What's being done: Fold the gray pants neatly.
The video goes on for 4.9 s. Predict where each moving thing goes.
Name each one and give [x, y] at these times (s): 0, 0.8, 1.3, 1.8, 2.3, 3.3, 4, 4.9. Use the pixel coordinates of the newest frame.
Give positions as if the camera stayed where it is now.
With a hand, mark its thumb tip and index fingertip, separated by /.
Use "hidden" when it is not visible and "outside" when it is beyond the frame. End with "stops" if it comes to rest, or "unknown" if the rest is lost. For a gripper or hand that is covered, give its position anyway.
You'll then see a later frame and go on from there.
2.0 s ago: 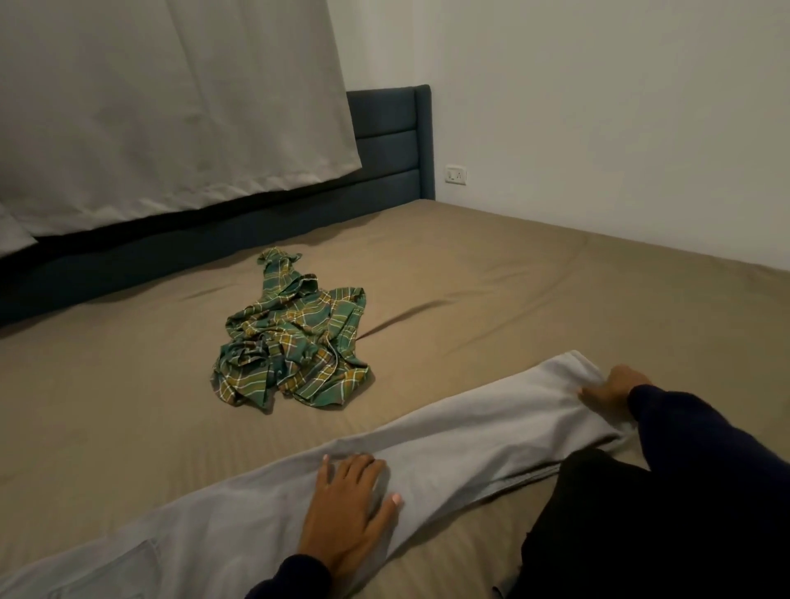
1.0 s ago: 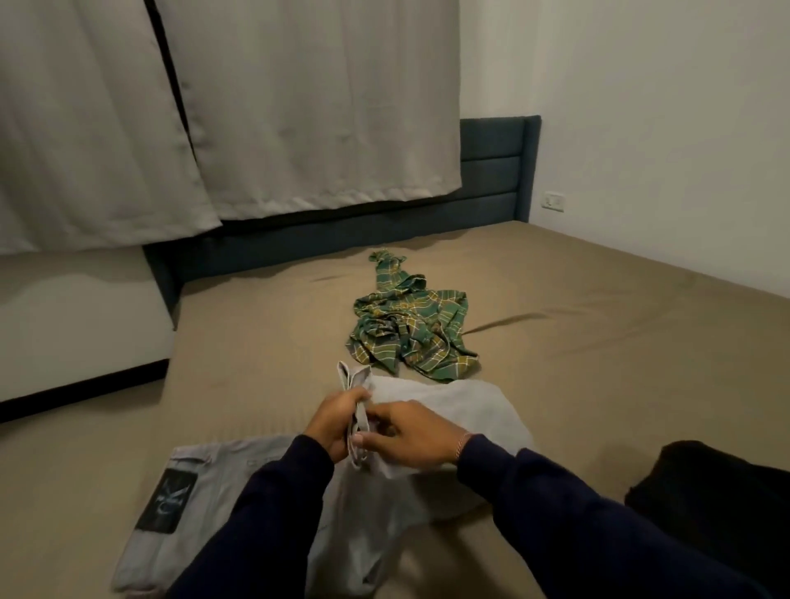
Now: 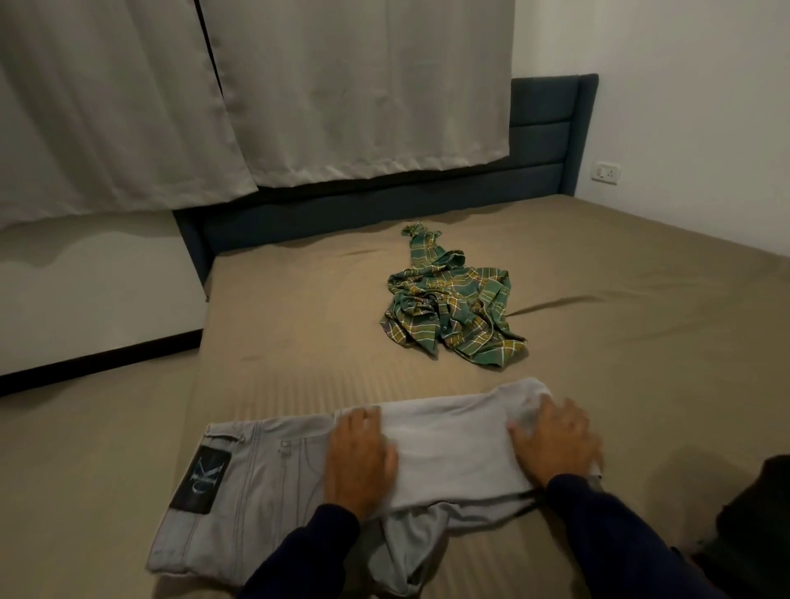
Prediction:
gray pants: [401, 475] [483, 484] [437, 532] [381, 512] [387, 518] [417, 487] [607, 454] [616, 421]
left hand: [397, 446]/[380, 417] [572, 496]/[524, 440] [400, 417]/[412, 422] [284, 446]/[292, 454] [364, 526]/[345, 463] [345, 484]/[342, 486] [609, 480]/[568, 465] [440, 384]/[408, 333]
right hand: [507, 420]/[548, 405] [650, 380]/[661, 373] [407, 457]/[405, 448] [346, 545]/[376, 457] [380, 528]/[400, 475] [484, 479]/[499, 464] [682, 433]/[701, 404] [433, 349]/[442, 319]

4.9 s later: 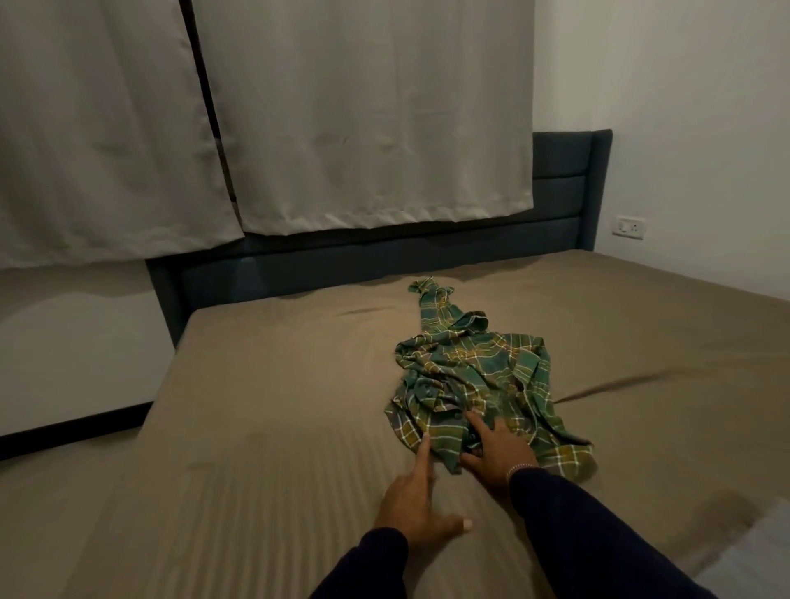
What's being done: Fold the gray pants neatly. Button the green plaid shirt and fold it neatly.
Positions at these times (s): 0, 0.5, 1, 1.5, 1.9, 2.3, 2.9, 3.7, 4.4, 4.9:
green plaid shirt: [479, 385] [474, 447] outside outside outside outside hidden [503, 537] outside outside
right hand: [459, 453]/[469, 407] outside outside unknown

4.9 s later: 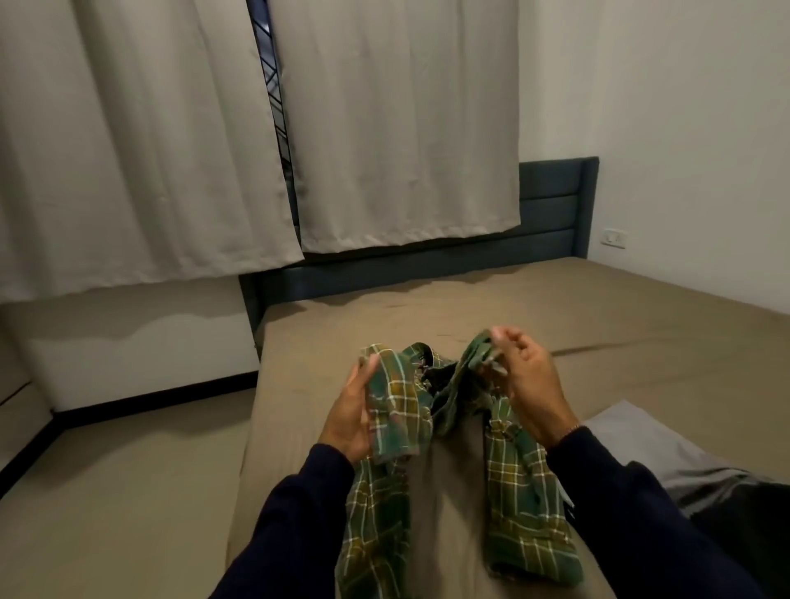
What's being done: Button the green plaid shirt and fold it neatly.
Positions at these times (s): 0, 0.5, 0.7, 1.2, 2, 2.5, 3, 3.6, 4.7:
green plaid shirt: [438, 414] [435, 420] [431, 406] [443, 434] [432, 425] [421, 417] [427, 423] [455, 530] outside
left hand: [379, 361]/[392, 367] [389, 458]/[398, 456] [348, 411]/[353, 407] [325, 341]/[324, 336] [367, 477]/[359, 499] [323, 443]/[311, 449] [258, 419]/[256, 431] outside outside
right hand: [493, 331]/[488, 333] [466, 426]/[472, 441] [505, 380]/[493, 396] [552, 304]/[541, 312] [468, 460]/[467, 498] [497, 397]/[503, 417] [599, 397]/[599, 405] outside outside

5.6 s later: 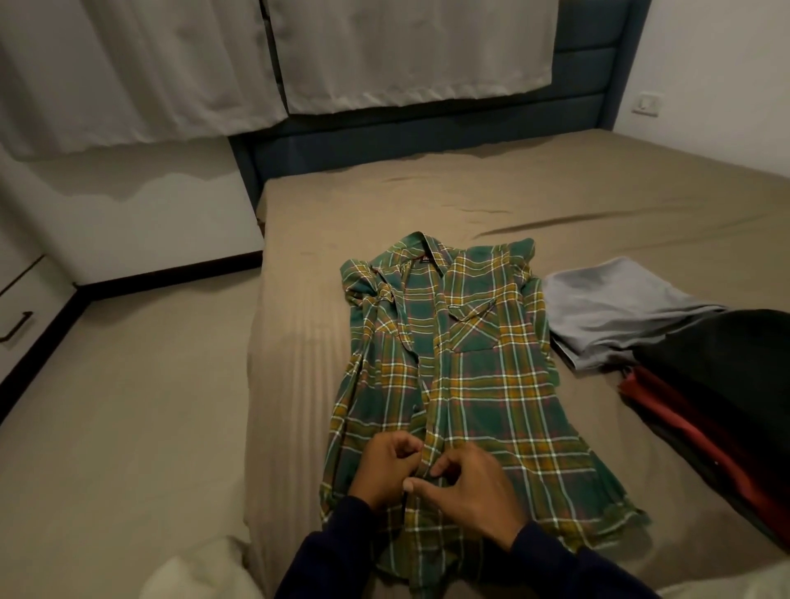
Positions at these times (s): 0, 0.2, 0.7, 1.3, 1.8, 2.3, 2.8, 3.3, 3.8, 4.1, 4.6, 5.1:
left hand: [413, 461]/[418, 463] [417, 455]/[421, 459] [422, 445]/[428, 453] [426, 452]/[430, 459] [436, 452]/[441, 458] [437, 454]/[440, 468] [433, 455]/[439, 462] [434, 450]/[440, 463] [427, 460]/[426, 450] [424, 463]/[422, 456] [424, 468]/[424, 453] [431, 426]/[432, 423]
right hand: [403, 483]/[439, 478] [411, 469]/[437, 479] [434, 443]/[450, 446] [434, 459]/[439, 467] [453, 458]/[459, 460] [446, 453]/[451, 473] [445, 456]/[435, 461] [438, 462]/[439, 469] [436, 469]/[437, 472] [435, 464]/[436, 469] [440, 465]/[438, 465] [435, 424]/[448, 412]

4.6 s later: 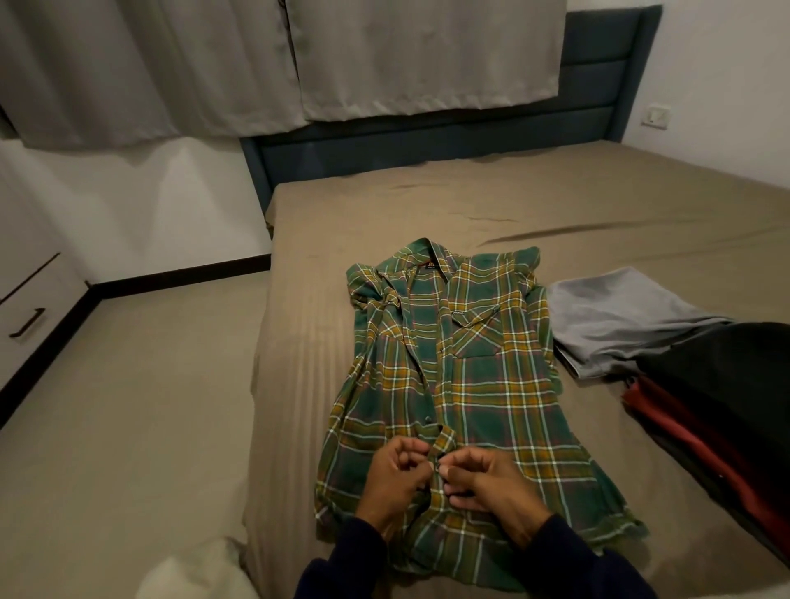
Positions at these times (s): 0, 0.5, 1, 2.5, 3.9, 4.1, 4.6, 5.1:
left hand: [424, 472]/[424, 457] [432, 429]/[433, 427] [450, 428]/[445, 425] [436, 423]/[440, 427] [427, 426]/[435, 442] [429, 426]/[435, 440] [441, 429]/[436, 434] [424, 388]/[428, 388]
right hand: [440, 469]/[438, 468] [436, 428]/[449, 416] [479, 411]/[480, 427] [448, 412]/[441, 439] [438, 434]/[433, 428] [439, 426]/[439, 434] [451, 419]/[452, 441] [431, 389]/[438, 373]

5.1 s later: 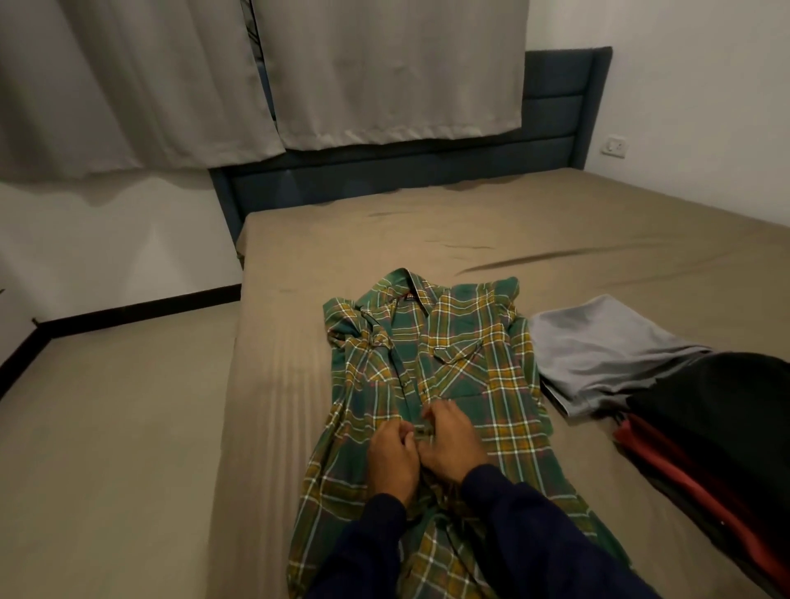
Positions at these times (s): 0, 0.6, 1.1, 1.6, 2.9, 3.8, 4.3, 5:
green plaid shirt: [430, 432] [430, 424] [427, 419] [430, 424] [424, 423] [424, 399] stops
left hand: [408, 436]/[413, 435] [418, 425]/[421, 429] [413, 430]/[421, 433] [418, 433]/[422, 435] [412, 434]/[417, 447] [414, 396]/[410, 395] [423, 380]/[420, 384] [416, 387]/[421, 388]
right hand: [417, 437]/[423, 418] [437, 423]/[446, 433] [423, 423]/[421, 432] [427, 435]/[422, 436] [414, 445]/[420, 436] [420, 402]/[428, 392] [453, 371]/[451, 379] [431, 384]/[428, 389]

